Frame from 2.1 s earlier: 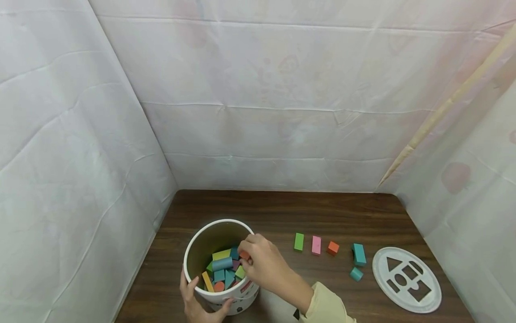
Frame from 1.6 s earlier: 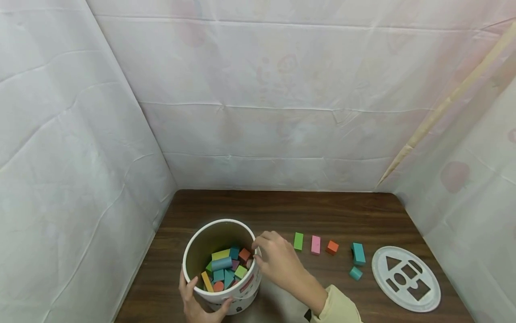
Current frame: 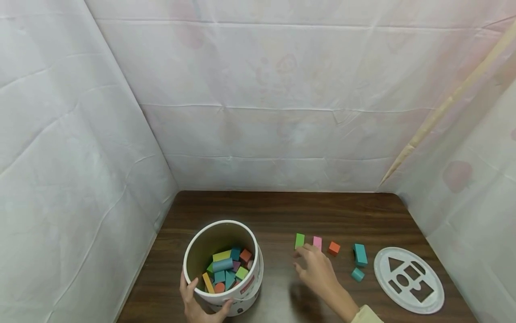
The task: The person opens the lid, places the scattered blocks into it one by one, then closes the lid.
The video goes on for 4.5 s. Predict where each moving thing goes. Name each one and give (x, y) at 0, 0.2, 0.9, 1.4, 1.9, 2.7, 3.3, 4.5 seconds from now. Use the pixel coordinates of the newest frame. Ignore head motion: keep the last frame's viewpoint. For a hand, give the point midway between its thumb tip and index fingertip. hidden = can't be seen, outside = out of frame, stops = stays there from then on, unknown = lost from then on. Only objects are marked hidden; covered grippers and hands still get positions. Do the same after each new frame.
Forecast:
right hand: (294, 265) (297, 266) (309, 265) (321, 266) (332, 267) (348, 268) (353, 273) (355, 280)

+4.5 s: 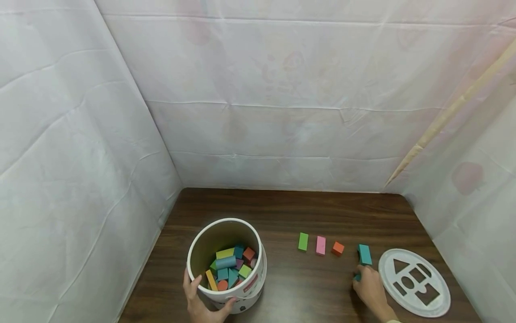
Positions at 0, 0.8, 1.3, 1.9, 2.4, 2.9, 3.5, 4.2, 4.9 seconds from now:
small teal cube block: (358, 277) (352, 270) (343, 261) (329, 252) (317, 244) (304, 239) (282, 240) (260, 247) (254, 252)
right hand: (358, 281) (350, 273) (338, 263) (324, 252) (311, 246) (297, 241) (275, 242) (253, 249) (246, 256)

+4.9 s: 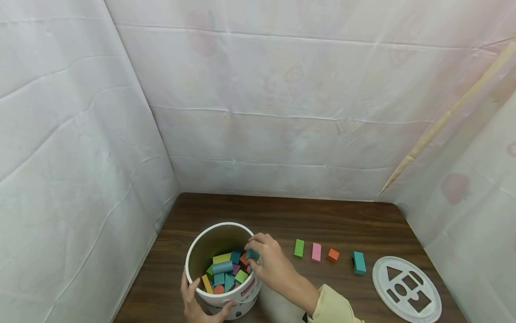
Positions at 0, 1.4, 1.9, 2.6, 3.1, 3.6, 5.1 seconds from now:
small teal cube block: (252, 255) (242, 268) stops
right hand: (245, 259) (237, 262) (241, 260) (262, 252) (279, 251) (287, 253) (293, 259)

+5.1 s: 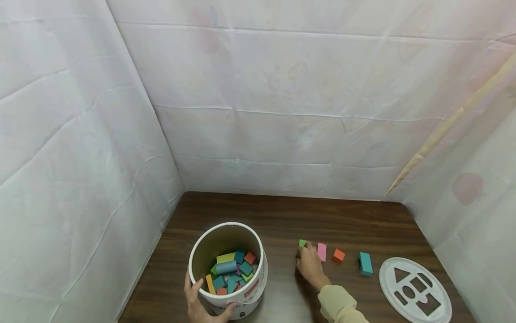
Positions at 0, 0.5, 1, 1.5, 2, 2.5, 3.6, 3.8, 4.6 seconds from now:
green rectangular block: (302, 245) (301, 246) (301, 247) (302, 249) (303, 249) (302, 246) (297, 238) (295, 236) (277, 237)
right hand: (297, 259) (299, 261) (297, 262) (301, 265) (301, 263) (299, 258) (296, 249) (293, 249) (277, 252)

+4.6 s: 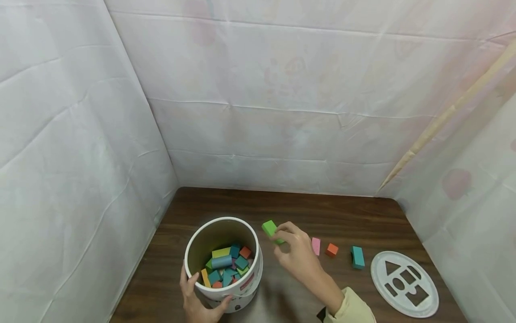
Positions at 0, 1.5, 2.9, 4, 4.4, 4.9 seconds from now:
green rectangular block: (272, 231) (253, 254) (230, 271) stops
right hand: (273, 247) (245, 259) (240, 262) (289, 243) (300, 243) (309, 245)

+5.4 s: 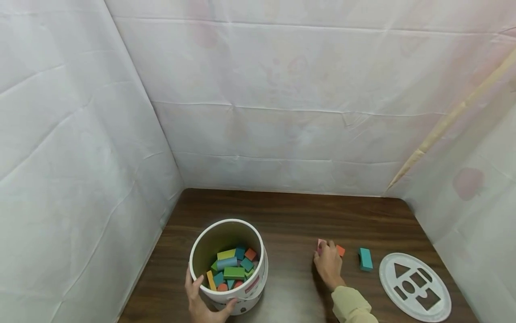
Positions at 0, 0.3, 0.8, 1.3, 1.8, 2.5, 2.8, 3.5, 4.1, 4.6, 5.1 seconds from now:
pink rectangular block: (320, 245) (321, 245) (319, 246) (318, 245) (314, 240) (306, 235) (299, 232) (277, 236) (255, 245) (249, 258) (246, 264)
right hand: (316, 252) (318, 255) (319, 255) (318, 254) (313, 248) (306, 242) (300, 241) (280, 247) (259, 256) (245, 261) (243, 264)

